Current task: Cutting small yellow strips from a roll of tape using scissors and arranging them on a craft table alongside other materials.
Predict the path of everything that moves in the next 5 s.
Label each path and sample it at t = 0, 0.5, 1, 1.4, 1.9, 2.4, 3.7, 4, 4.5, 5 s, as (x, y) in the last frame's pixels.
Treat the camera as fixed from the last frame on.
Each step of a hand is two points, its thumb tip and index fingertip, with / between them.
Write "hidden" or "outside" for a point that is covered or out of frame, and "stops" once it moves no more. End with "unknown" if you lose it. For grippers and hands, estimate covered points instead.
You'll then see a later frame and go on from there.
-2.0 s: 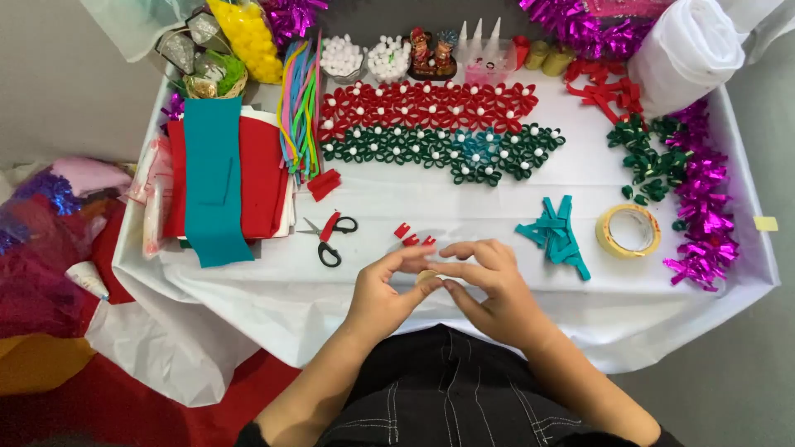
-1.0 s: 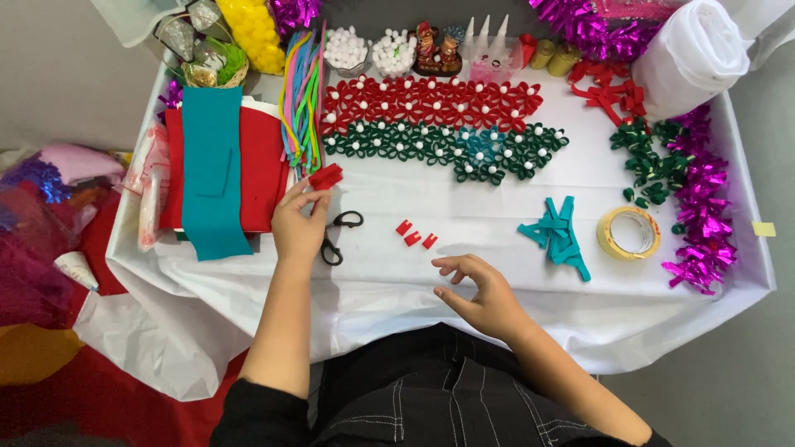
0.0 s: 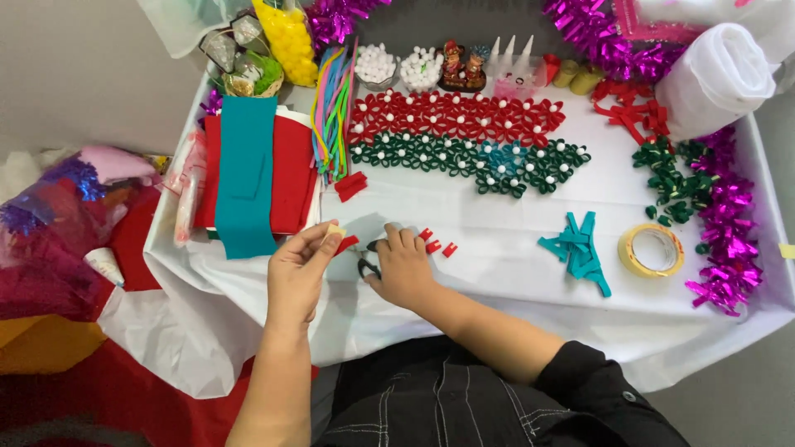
black-handled scissors: (365, 255) (434, 224) (417, 215) (447, 259) (506, 297) (507, 299) (521, 322) (580, 259) (568, 265) (656, 245)
piece of pale yellow tape: (335, 231) (374, 216) (351, 214) (389, 243) (454, 264) (459, 269) (450, 275) (476, 293) (494, 315) (421, 268)
narrow red felt strip: (347, 243) (393, 233) stops
left hand: (340, 232)/(335, 218) (374, 213)/(373, 203) (349, 216)/(348, 205) (391, 237)/(386, 229) (469, 267)/(453, 260) (474, 273)/(460, 265) (459, 273)/(453, 282) (483, 291)/(472, 295) (513, 316)/(501, 315) (420, 265)/(414, 271)
right hand: (369, 281)/(384, 246) (403, 237)/(440, 208) (392, 228)/(426, 207) (430, 293)/(441, 261) (479, 349)/(510, 305) (478, 336)/(510, 320) (543, 350)/(501, 348) (529, 282)/(555, 252) (512, 283)/(548, 254) (632, 256)/(678, 243)

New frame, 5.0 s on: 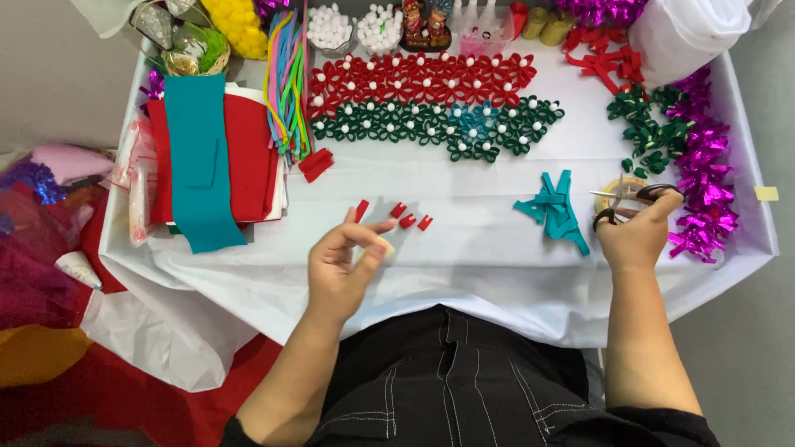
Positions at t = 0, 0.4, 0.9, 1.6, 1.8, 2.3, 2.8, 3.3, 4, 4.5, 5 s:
black-handled scissors: (627, 200) (570, 202) (514, 209) (512, 207) (533, 204) (475, 271) (478, 280) (479, 283) (487, 294) (528, 225) (535, 202)
roll of yellow tape: (625, 199) (554, 183) (471, 200) stops
piece of pale yellow tape: (384, 247) (333, 244) (322, 245) (344, 237) (362, 227) (431, 249) (445, 251) (445, 255) (414, 246) (436, 263) (414, 248)
left hand: (382, 244)/(377, 250) (334, 238)/(335, 245) (321, 240)/(322, 243) (344, 236)/(346, 235) (365, 233)/(361, 221) (434, 252)/(429, 247) (443, 258)/(437, 253) (444, 259)/(437, 254) (406, 245)/(420, 245) (447, 272)/(448, 258) (419, 254)/(422, 246)
right hand: (606, 213)/(649, 196) (543, 219)/(582, 187) (480, 215)/(516, 197) (495, 217)/(526, 203) (507, 204)/(536, 198) (451, 301)/(487, 284) (455, 309)/(492, 300) (457, 306)/(495, 305) (508, 315)/(485, 334) (473, 246)/(505, 224) (502, 212)/(530, 204)

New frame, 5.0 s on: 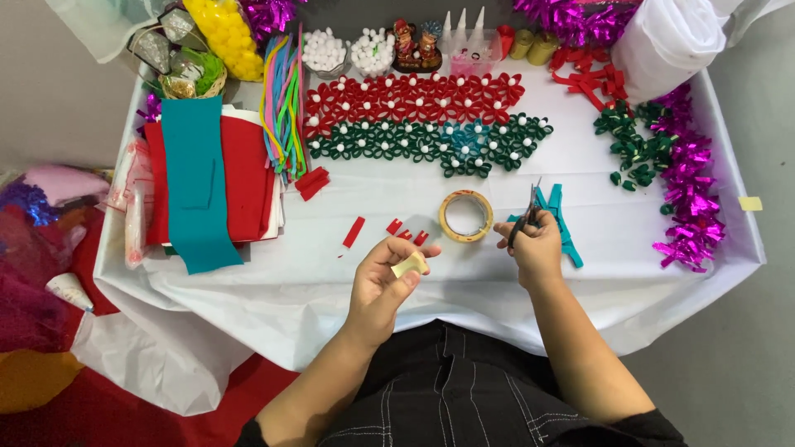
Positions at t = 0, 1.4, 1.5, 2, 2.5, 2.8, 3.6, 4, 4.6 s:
black-handled scissors: (528, 215) (508, 210) (513, 207) (476, 277) (472, 282) (471, 282) (477, 285) (485, 294) (515, 236)
piece of pale yellow tape: (410, 264) (402, 262) (404, 263) (434, 257) (438, 255) (437, 256) (439, 257) (445, 290) (456, 299)
left hand: (416, 271)/(418, 262) (408, 267)/(409, 261) (407, 266)/(409, 260) (439, 260)/(433, 249) (440, 261)/(431, 251) (439, 261)/(432, 253) (441, 262)/(435, 254) (445, 289)/(444, 260) (460, 305)/(458, 252)
right hand: (496, 226)/(522, 217) (489, 225)/(516, 211) (494, 218)/(523, 205) (458, 306)/(484, 288) (454, 309)/(486, 295) (457, 306)/(486, 295) (463, 307)/(491, 301) (474, 322)/(495, 322) (470, 260)/(496, 228)

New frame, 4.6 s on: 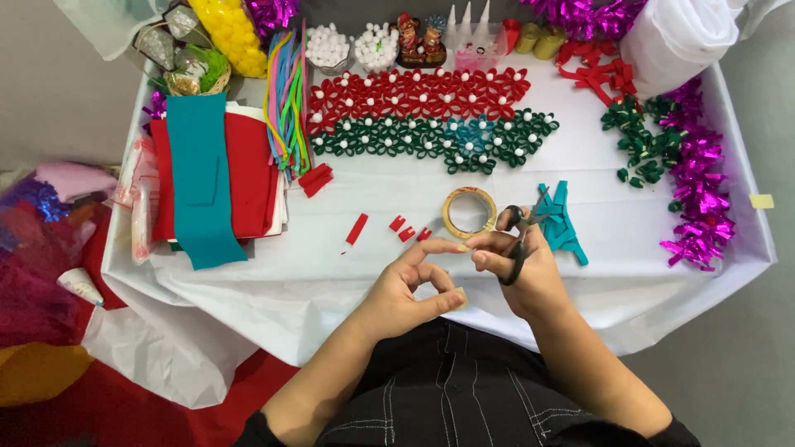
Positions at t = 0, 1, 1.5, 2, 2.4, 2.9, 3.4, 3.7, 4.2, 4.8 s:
black-handled scissors: (519, 232) (519, 198) (527, 196) (513, 193) (527, 192) (535, 205) (537, 209) (537, 213) (536, 213) (530, 206)
piece of pale yellow tape: (458, 296) (445, 284) (441, 277) (433, 273) (444, 242) (442, 239) (436, 241) (434, 240) stops
left hand: (462, 302)/(461, 249) (449, 285)/(443, 240) (441, 277)/(437, 241) (436, 277)/(431, 241) (442, 256)/(433, 216) (441, 253)/(435, 220) (434, 252)/(431, 223) stops
right hand: (473, 257)/(500, 224) (498, 215)/(524, 206) (498, 205)/(529, 193) (502, 213)/(531, 184) (497, 205)/(538, 183) (502, 211)/(551, 205) (499, 210)/(551, 208) (502, 211)/(555, 211) (502, 212)/(555, 213) (507, 215)/(549, 204)

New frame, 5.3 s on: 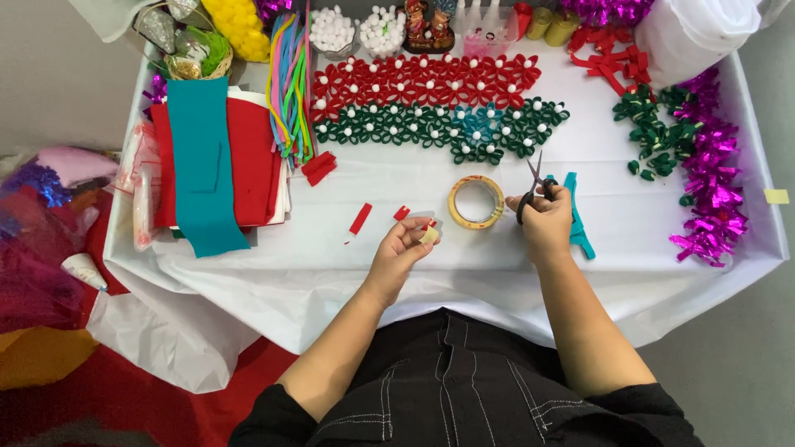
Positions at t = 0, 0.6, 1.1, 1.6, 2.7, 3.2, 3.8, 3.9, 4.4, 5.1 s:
black-handled scissors: (534, 189) (526, 187) (543, 181) (480, 262) (480, 267) (482, 270) (491, 282) (496, 284) (496, 295) (512, 247)
piece of pale yellow tape: (429, 235) (427, 237) (427, 234) (439, 238) (443, 238) (446, 242) (441, 271) (440, 267) (449, 241) (431, 232)
left hand: (431, 244)/(429, 221) (430, 247)/(427, 221) (426, 237)/(427, 224) (442, 240)/(437, 228) (443, 242)/(438, 233) (446, 245)/(444, 230) (442, 261)/(444, 247) (439, 258)/(444, 236) (451, 277)/(450, 249) (429, 260)/(434, 251)
right hand: (510, 197)/(539, 188) (504, 202)/(534, 189) (515, 186)/(545, 183) (461, 289)/(487, 270) (465, 290)/(490, 287) (466, 293)/(496, 289) (483, 313)/(502, 304) (482, 314)/(500, 302) (485, 323)/(509, 302) (470, 276)/(506, 232)

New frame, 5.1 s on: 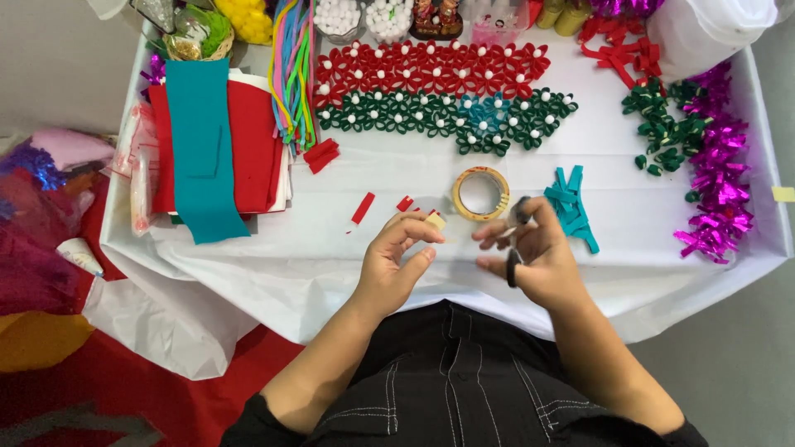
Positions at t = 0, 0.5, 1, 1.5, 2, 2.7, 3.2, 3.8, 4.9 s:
black-handled scissors: (517, 238) (527, 222) (537, 171) (533, 168) (544, 163) (474, 261) (474, 266) (476, 266) (509, 266)
piece of pale yellow tape: (436, 221) (444, 225) (433, 234) (427, 235) (424, 232) (433, 233) (434, 235) (432, 236) (443, 287)
left hand: (433, 249)/(439, 240) (445, 255)/(452, 237) (436, 252)/(442, 231) (433, 252)/(436, 228) (420, 233)/(422, 214) (439, 235)/(429, 220) (442, 238)/(432, 224) (443, 239)/(432, 226) (446, 278)/(457, 227)
right hand: (474, 266)/(511, 223) (476, 240)/(520, 201) (508, 188)/(539, 177) (514, 182)/(540, 172) (519, 172)/(554, 163) (455, 289)/(483, 278) (455, 290)/(484, 283) (456, 289)/(484, 285) (502, 303)/(475, 274)

